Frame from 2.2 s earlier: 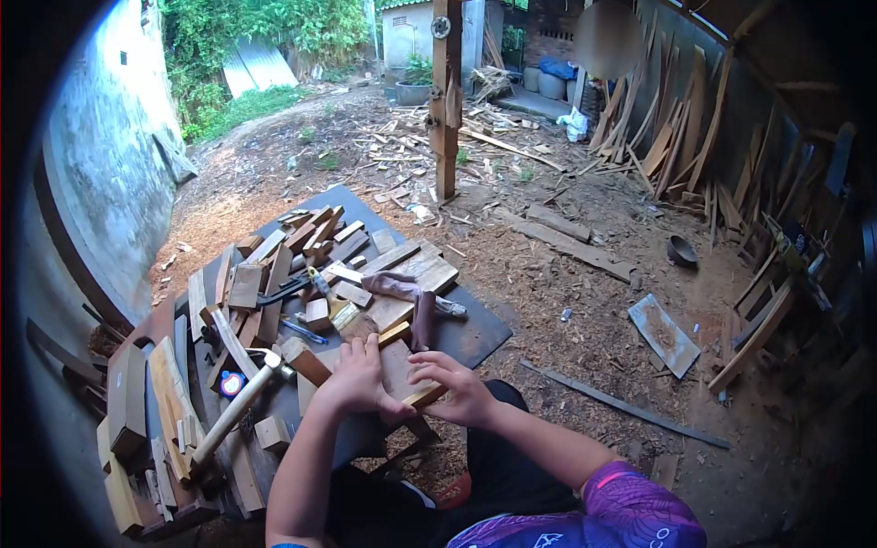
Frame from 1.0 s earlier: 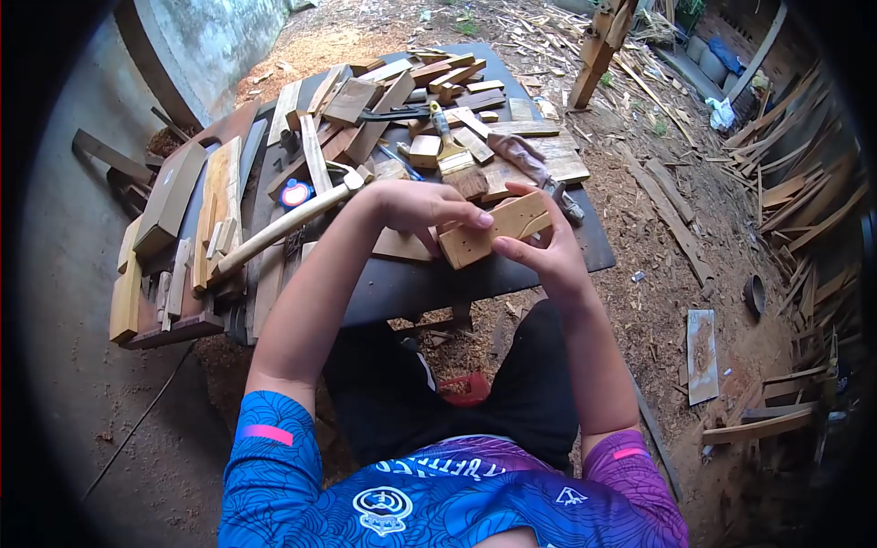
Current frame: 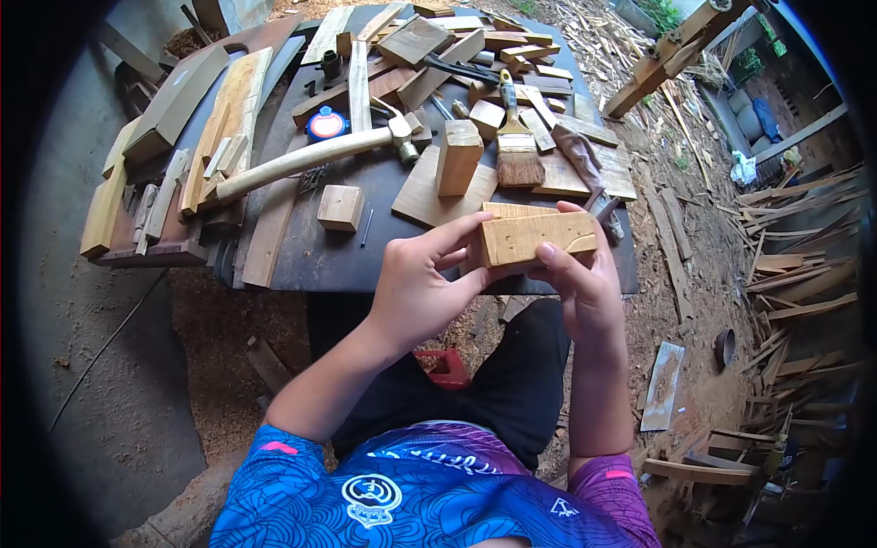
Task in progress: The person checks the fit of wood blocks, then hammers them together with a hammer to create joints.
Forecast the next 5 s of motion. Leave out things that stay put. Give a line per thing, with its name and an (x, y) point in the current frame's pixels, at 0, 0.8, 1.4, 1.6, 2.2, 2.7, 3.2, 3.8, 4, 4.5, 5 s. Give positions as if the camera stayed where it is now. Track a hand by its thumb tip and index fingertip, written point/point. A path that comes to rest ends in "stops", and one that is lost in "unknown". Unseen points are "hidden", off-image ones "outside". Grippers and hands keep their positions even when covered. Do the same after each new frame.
thick square wooden block: (476, 251) (475, 238) (475, 238) (475, 233) (472, 234) (470, 235) (467, 234) (471, 232) (471, 231) (473, 232) hidden
small steel nail: hidden hidden hidden hidden hidden hidden hidden hidden (317, 187) (300, 170) (503, 198)
left hand: (493, 267)/(492, 210) (484, 259)/(487, 198) (480, 256)/(487, 198) (482, 255)/(491, 197) (482, 263)/(484, 201) (375, 197)/(374, 172) (295, 179)/(290, 174) (309, 185)/(306, 180) (312, 190)/(307, 186) (296, 171)/(297, 166) (494, 204)/(498, 184)
right hand: (543, 247)/(557, 207) (527, 246)/(572, 194) (527, 263)/(525, 231) (530, 263)/(526, 236) (521, 283)/(520, 236) (520, 261)/(522, 231) (521, 261)/(521, 229) (525, 263)/(523, 230) (526, 262)/(524, 229) (525, 259)/(525, 230) (533, 277)/(528, 231)

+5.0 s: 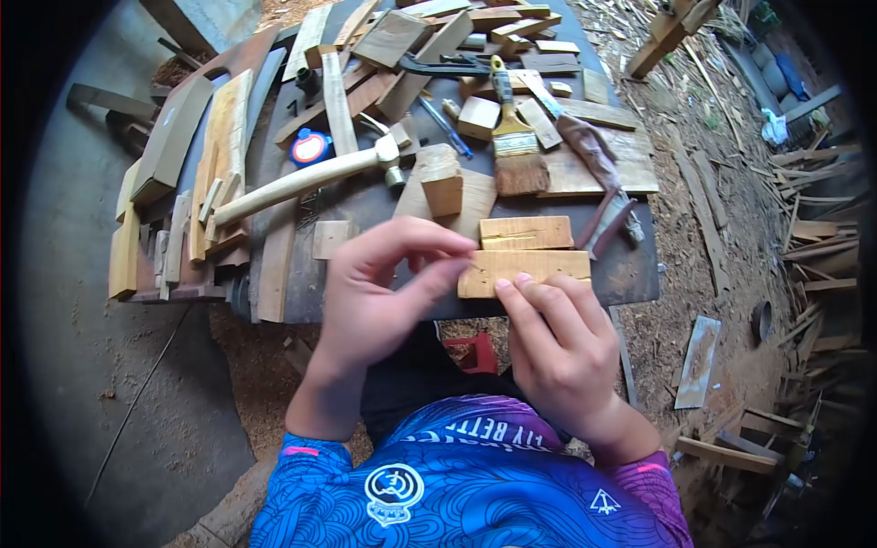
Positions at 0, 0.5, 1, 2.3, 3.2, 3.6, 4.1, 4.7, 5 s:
claw hammer with wooden handle: (310, 178) (310, 178) (310, 178) (310, 178) (310, 178) (310, 178) (307, 182) (318, 13) hidden
short wooden slat with nail holes: (525, 273) (546, 268) (551, 270) (527, 274) (536, 280) (531, 280) (522, 280) (534, 282) (537, 282)
small steel nail: (473, 255) (522, 267) (526, 273) hidden hidden hidden hidden hidden hidden
left hand: (463, 263)/(466, 240) (508, 279)/(517, 257) (508, 280)/(524, 264) (511, 288)/(524, 265) stops
right hand: (519, 325)/(511, 280) (532, 325)/(534, 307) (543, 325)/(550, 315) (545, 270)/(554, 271) (553, 262)/(560, 258) (354, 160)/(327, 144) (347, 181)/(328, 160) (278, 84)/(319, 57) unknown

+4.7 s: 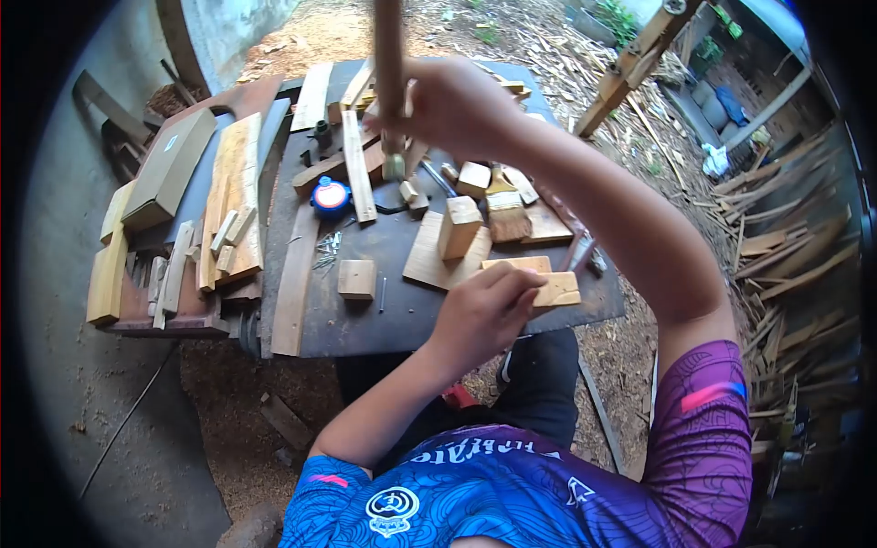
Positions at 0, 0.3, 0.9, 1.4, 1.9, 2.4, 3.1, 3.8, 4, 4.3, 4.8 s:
claw hammer with wooden handle: (391, 75) (732, 150) (654, 305) (617, 322) (613, 320) (630, 315) (612, 322) (625, 315) (632, 310) (606, 319) (631, 316)
short wooden slat with nail holes: (545, 290) (547, 291) (551, 291) (540, 301) (537, 301) (546, 297) (526, 294) stops
thick square wooden block: hidden hidden (540, 317) (510, 300) (503, 300) (505, 299) hidden hidden hidden hidden hidden
left hand: (532, 294)/(538, 282) (531, 295)/(538, 280) (531, 294)/(540, 278) (530, 296)/(534, 260) (528, 299)/(522, 262) (529, 299)/(524, 260) (527, 315)/(521, 266) stops
right hand: (369, 126)/(394, 113) (750, 164)/(723, 93) (644, 337)/(654, 258) (621, 346)/(603, 278) (624, 350)/(603, 281) (630, 352)/(615, 279) (612, 343)/(600, 275) (629, 347)/(615, 271) (631, 334)/(627, 258) (609, 347)/(598, 280) (623, 339)/(625, 265)

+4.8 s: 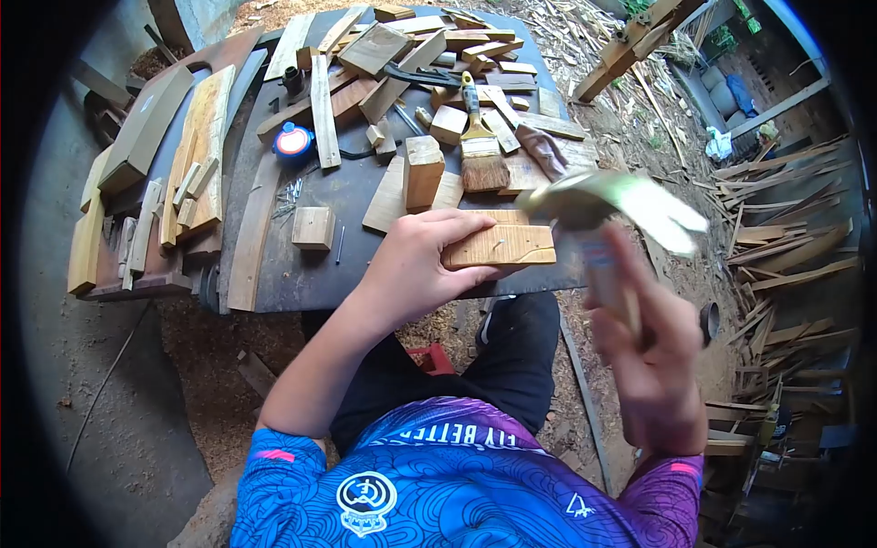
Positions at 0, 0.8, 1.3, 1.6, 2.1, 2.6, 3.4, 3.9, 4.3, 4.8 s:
claw hammer with wooden handle: (612, 285) (701, 278) (574, 301) (584, 295) (637, 291) (574, 308) (636, 276) (591, 305) (548, 299) (566, 221)
left hand: (486, 274)/(487, 220) (490, 273)/(486, 223) (487, 272)/(487, 218) (484, 272)/(485, 219) (490, 273)/(489, 222) (494, 273)/(488, 222) (482, 272)/(482, 221) (481, 277)/(480, 222) (485, 278)/(483, 229) (477, 285)/(497, 253)
right hand: (602, 313)/(610, 221) (684, 301)/(720, 226) (562, 324)/(552, 250) (566, 316)/(557, 240) (614, 315)/(636, 226) (569, 324)/(555, 250) (595, 304)/(615, 211) (576, 321)/(573, 248) (549, 328)/(559, 263) (564, 228)/(577, 188)

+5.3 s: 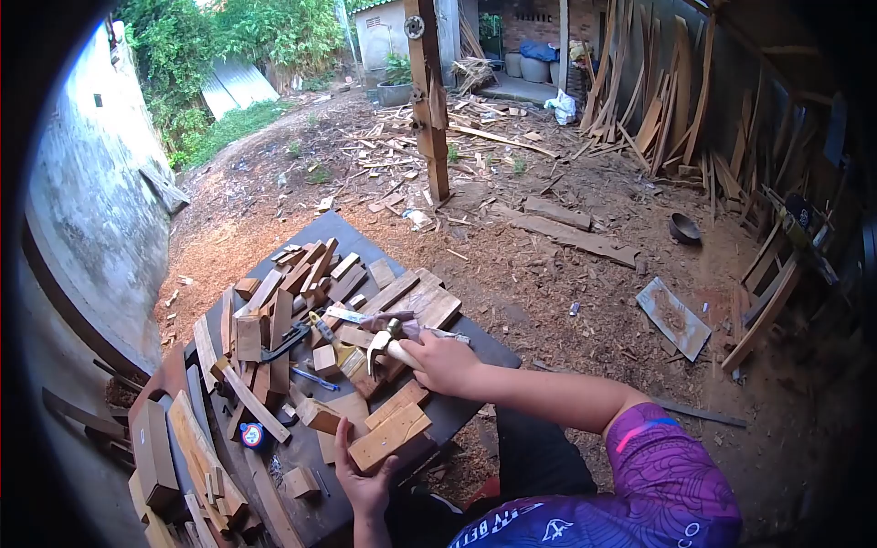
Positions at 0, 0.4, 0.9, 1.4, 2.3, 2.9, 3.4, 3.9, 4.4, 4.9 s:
claw hammer with wooden handle: (415, 362) (424, 361) (437, 370) stops
short wooden slat with nail holes: (389, 437) (390, 436) (391, 439) (390, 437) (369, 434) (377, 422) (424, 427) (436, 425) (399, 411) hidden
thick square wooden block: hidden hidden hidden hidden (389, 457) (411, 470) (468, 427) (476, 428) (425, 437) (406, 422)
short yellow wooden slat with a groove: (397, 404) (397, 404) (397, 404) (397, 404) (397, 404) (397, 404) (397, 404) (399, 407) (358, 423) (360, 417)
left hand: (396, 453)/(342, 420) (386, 463)/(367, 441) (384, 466)/(370, 448) (383, 462)/(369, 446) (339, 457)/(359, 429) (371, 442)/(406, 434) (436, 466)/(451, 474) (395, 427)/(371, 403) (368, 445)/(370, 429) (350, 439)/(371, 426)
right hand: (419, 375)/(409, 347) (423, 376)/(416, 353) (409, 452)/(386, 414) (409, 450)/(391, 414) (415, 470)/(393, 409) (438, 506)/(385, 411) (501, 396)/(436, 405) (510, 400)/(455, 403) (433, 424)/(418, 392) (405, 413)/(404, 391)

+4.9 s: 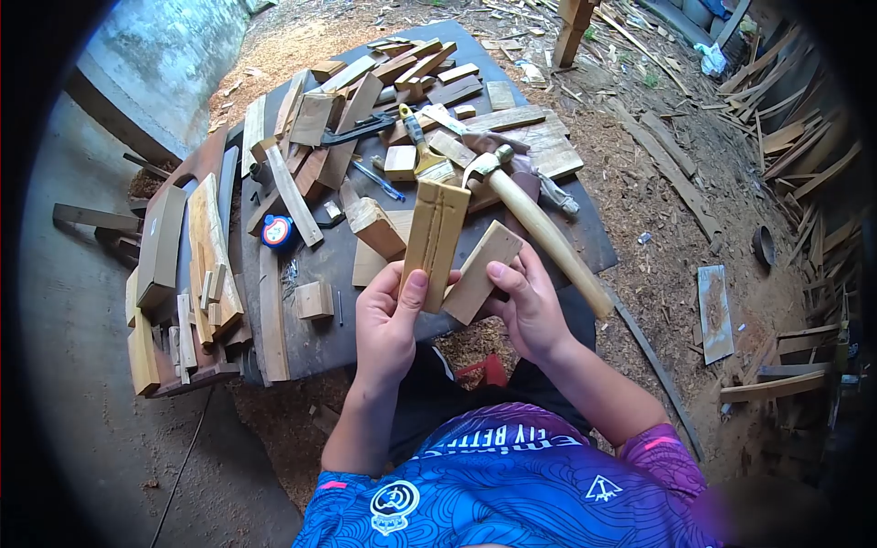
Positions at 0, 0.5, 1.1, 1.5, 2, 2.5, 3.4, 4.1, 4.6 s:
short wooden slat with nail holes: hidden hidden hidden hidden hidden (412, 247) (410, 245) (437, 253) hidden
thick square wooden block: (482, 273) (475, 276) (466, 279) (435, 278) (426, 271) (425, 258) (421, 255) (443, 274) (441, 275)
short yellow wooden slat with a groove: (433, 245) (463, 257) (464, 249) (484, 246) (468, 259) (464, 262) (456, 259) (466, 256) (468, 253)
left hand: (412, 271)/(441, 263) (444, 265)/(449, 277) (458, 289)/(445, 245) (415, 307)/(410, 281) (411, 313)/(405, 307) (416, 311)/(410, 301) (417, 311)/(412, 299) (453, 303)/(431, 274) (450, 301)/(430, 277)
right hand: (494, 262)/(491, 233) (480, 267)/(500, 198) (493, 258)/(493, 223) (517, 240)/(509, 216) (485, 279)/(445, 258) (466, 274)/(443, 254) (457, 269)/(432, 246) (485, 264)/(446, 252) (488, 265)/(447, 252)

